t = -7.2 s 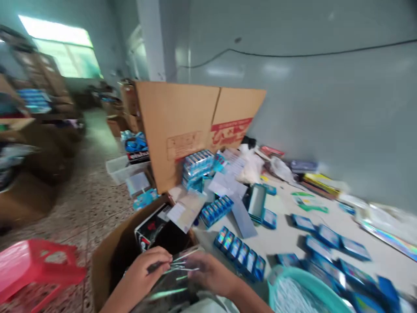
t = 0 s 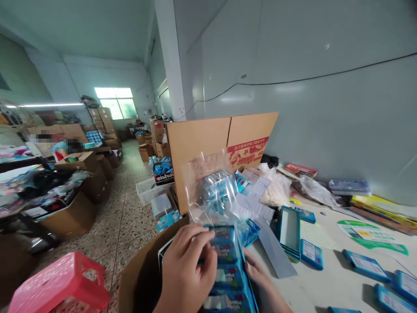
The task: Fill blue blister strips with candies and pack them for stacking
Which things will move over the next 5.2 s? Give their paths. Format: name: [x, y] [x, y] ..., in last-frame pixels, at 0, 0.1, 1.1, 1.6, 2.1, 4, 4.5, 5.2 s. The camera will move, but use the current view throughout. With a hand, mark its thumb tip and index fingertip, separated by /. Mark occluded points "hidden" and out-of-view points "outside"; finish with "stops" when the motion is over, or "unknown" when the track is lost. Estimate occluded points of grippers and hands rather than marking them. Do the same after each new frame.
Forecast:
blue blister strip pack: [225, 274] [223, 275] [212, 268] [223, 259] [218, 260] hidden [215, 263] outside
clear plastic sleeve: [212, 200] [211, 200] [211, 206] [220, 212] [211, 208] hidden [207, 233] outside
left hand: [204, 242]/[216, 235] [201, 238]/[211, 234] [204, 205]/[194, 198] [204, 219]/[210, 215] [220, 226]/[219, 226] unknown
right hand: [244, 261]/[230, 241] [242, 262]/[229, 240] [236, 239]/[206, 235] [239, 230]/[219, 226] [232, 229]/[228, 211] unknown

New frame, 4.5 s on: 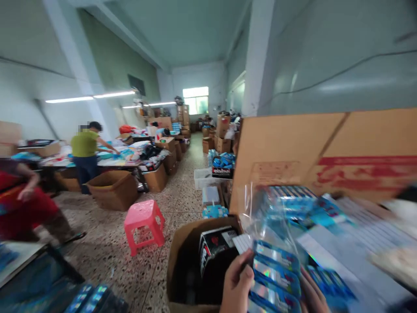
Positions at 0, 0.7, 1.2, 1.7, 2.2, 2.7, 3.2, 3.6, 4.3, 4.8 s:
blue blister strip pack: [275, 280] hidden hidden hidden outside outside hidden hidden hidden outside
clear plastic sleeve: [270, 243] hidden hidden hidden outside outside hidden hidden hidden outside
left hand: [249, 269]/[251, 253] outside outside outside outside outside outside outside outside outside

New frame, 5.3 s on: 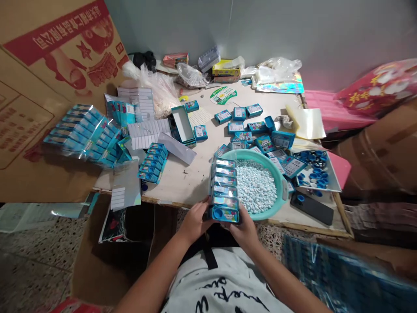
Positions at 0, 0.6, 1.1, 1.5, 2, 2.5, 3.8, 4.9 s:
blue blister strip pack: [225, 190] [225, 190] [225, 187] [222, 188] [223, 187] [212, 181] [213, 181] [208, 182]
clear plastic sleeve: [225, 188] [225, 188] [225, 188] [222, 189] [222, 193] [211, 182] stops
left hand: [217, 219]/[214, 197] [218, 222]/[212, 194] [212, 217]/[209, 202] [210, 221]/[207, 197] [202, 216]/[201, 221] [178, 182]/[179, 186] [187, 187]/[186, 181] [184, 188]/[185, 180]
right hand: [224, 217]/[232, 198] [225, 222]/[235, 202] [231, 221]/[232, 218] [227, 224]/[231, 217] [260, 175]/[252, 168] [237, 168]/[236, 167] [232, 176]/[237, 169] [239, 178]/[239, 181]

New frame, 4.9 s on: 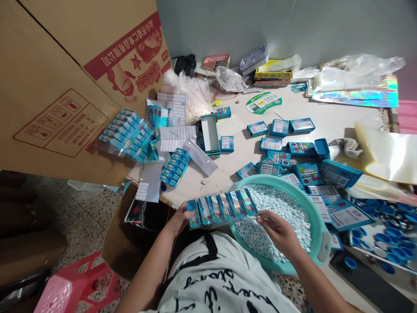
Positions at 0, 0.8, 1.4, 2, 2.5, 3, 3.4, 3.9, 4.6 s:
blue blister strip pack: [222, 208] [206, 212] [206, 213] [250, 207] [250, 213] stops
clear plastic sleeve: [225, 208] [215, 210] [212, 211] [261, 209] [262, 213] stops
glossy sticker sheet: [149, 181] [149, 181] [149, 181] [149, 181] [149, 181] [152, 182] [156, 183] stops
left hand: [194, 213]/[198, 201] [178, 223]/[184, 206] [186, 223]/[189, 206] [224, 200]/[225, 193] [201, 193]/[206, 193] [140, 197]/[141, 199] [139, 182]/[138, 182] [141, 182]/[137, 182] [142, 186]/[138, 181]
right hand: [258, 220]/[258, 220] [261, 212]/[263, 213] [237, 206]/[236, 192] [291, 212]/[288, 203] unknown

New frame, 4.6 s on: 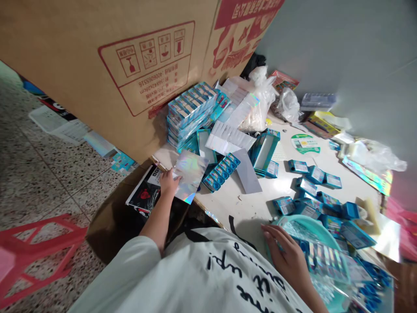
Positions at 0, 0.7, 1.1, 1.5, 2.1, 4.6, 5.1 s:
small label sticker: hidden hidden [175, 173] [175, 170] [301, 263] outside outside
left hand: [180, 176]/[175, 169] [181, 179]/[182, 171] [180, 172]/[176, 168] [161, 157]/[174, 157] [302, 237]/[304, 226] unknown
right hand: [266, 235]/[259, 229] [246, 247]/[246, 241] [242, 254]/[243, 248] [247, 255]/[248, 247] [299, 270]/[292, 267] outside outside

